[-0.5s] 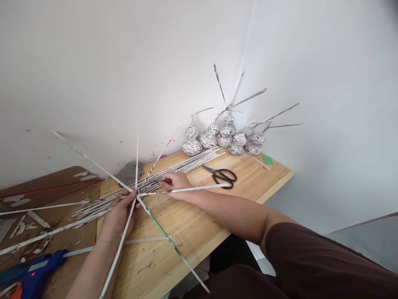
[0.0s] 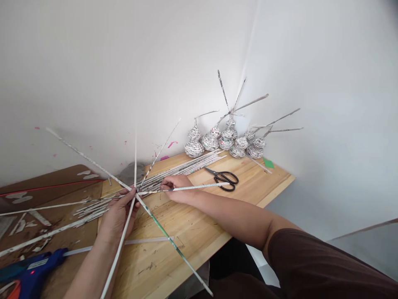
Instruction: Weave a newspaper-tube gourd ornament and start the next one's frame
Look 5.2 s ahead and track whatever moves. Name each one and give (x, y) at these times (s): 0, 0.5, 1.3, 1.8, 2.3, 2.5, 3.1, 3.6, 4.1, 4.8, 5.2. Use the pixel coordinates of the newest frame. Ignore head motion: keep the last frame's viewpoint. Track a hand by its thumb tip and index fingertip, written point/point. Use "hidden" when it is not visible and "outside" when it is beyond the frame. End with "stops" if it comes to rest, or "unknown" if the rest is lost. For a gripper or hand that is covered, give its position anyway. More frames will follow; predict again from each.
star-shaped newspaper-tube frame: (136, 194) (136, 194) (139, 193) (136, 194) (138, 195) (139, 195) (135, 190) (145, 192) (150, 193) (147, 191) (145, 191)
left hand: (137, 191)/(134, 188) (139, 190)/(135, 188) (140, 189)/(137, 189) (137, 185)/(134, 188) (137, 188)/(136, 190) (138, 188)/(137, 190) (138, 190)/(133, 185) (146, 193)/(140, 188) (155, 193)/(148, 190) (149, 192)/(146, 188) (147, 192)/(145, 188)

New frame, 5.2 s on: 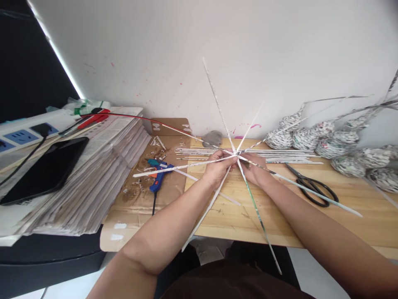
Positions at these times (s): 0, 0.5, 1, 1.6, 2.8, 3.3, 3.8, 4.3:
star-shaped newspaper-tube frame: (236, 155) (223, 146) (223, 146) (223, 146) (205, 145) (216, 146) (235, 154) (236, 155)
pair of rolled newspaper tubes: hidden hidden hidden hidden (270, 160) (265, 160) (252, 161) (253, 161)
left hand: (241, 157)/(233, 153) (227, 147)/(219, 145) (229, 149)/(220, 146) (230, 150)/(219, 146) (233, 148)/(228, 144) (240, 151)/(237, 141) (254, 164)/(257, 154) (254, 164)/(257, 157)
right hand: (238, 161)/(233, 158) (239, 160)/(236, 160) (239, 160)/(237, 160) (258, 156)/(256, 156) (267, 158)/(267, 159) (268, 146)/(262, 156) (228, 159)/(226, 154) (226, 167)/(225, 160)

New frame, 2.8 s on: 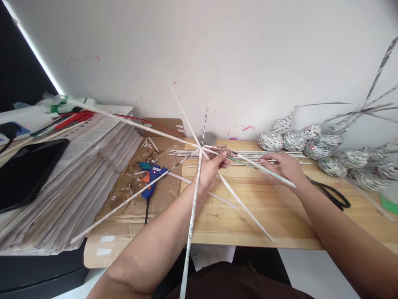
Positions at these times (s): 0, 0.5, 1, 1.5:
star-shaped newspaper-tube frame: (201, 148) (212, 149) (232, 157) (232, 157)
pair of rolled newspaper tubes: (264, 162) (260, 162) (247, 163) (248, 163)
left hand: (231, 151)/(225, 146) (237, 154)/(233, 144) (253, 167)/(254, 156) (251, 168)/(253, 160)
right hand: (262, 160)/(261, 161) (263, 149)/(257, 158) (224, 162)/(222, 156) (222, 169)/(220, 162)

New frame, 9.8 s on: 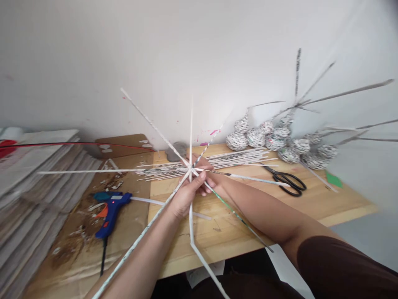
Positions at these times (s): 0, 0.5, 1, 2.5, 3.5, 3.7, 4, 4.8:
star-shaped newspaper-tube frame: (191, 169) (183, 166) (179, 165) (214, 197) (216, 193) stops
pair of rolled newspaper tubes: hidden (212, 168) (236, 167) (309, 211) (203, 271) (196, 273) (195, 272) (191, 271)
left hand: (207, 171)/(212, 168) (184, 159)/(198, 162) (180, 160)/(199, 163) (230, 255)/(221, 215) (160, 256)/(159, 222) (149, 257)/(155, 228) (135, 250)/(147, 239) (157, 254)/(161, 254)

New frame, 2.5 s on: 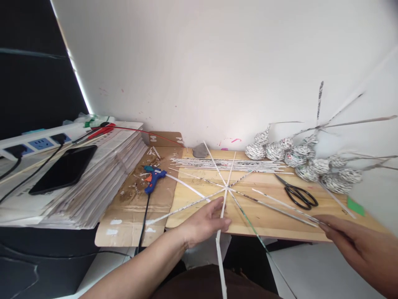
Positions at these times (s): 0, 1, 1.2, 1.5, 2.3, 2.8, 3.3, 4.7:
pair of rolled newspaper tubes: (311, 218) (213, 222) (209, 221) (208, 221) (205, 221) (210, 220) (209, 220) (202, 221)
left hand: (233, 222)/(230, 200) (191, 201)/(189, 188) (185, 199)/(187, 189) (177, 195)/(181, 195) (187, 203)/(187, 207) (195, 209)/(193, 211) (191, 206)/(194, 206) (191, 216)/(191, 212)
right hand: (321, 228)/(311, 220) (219, 227)/(222, 239) (214, 226)/(217, 237) (215, 227)/(216, 236) (208, 224)/(215, 239) (211, 223)/(218, 239) (211, 223)/(218, 240) (203, 221)/(199, 227)

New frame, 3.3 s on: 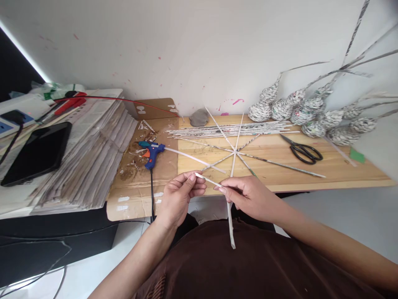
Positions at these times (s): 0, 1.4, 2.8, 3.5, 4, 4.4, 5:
pair of rolled newspaper tubes: (219, 185) (212, 187) (204, 178) (204, 180) stops
left hand: (198, 175)/(201, 174) (200, 184)/(199, 180) (199, 179)/(197, 179) (199, 180)/(195, 179) (199, 181)/(196, 180) (193, 179)/(190, 177) (194, 180)/(191, 178)
right hand: (221, 188)/(229, 201) (213, 187)/(209, 192) (213, 179)/(206, 175) (212, 182)/(206, 178) (212, 182)/(207, 181) (212, 179)/(206, 177) (211, 177)/(203, 178)

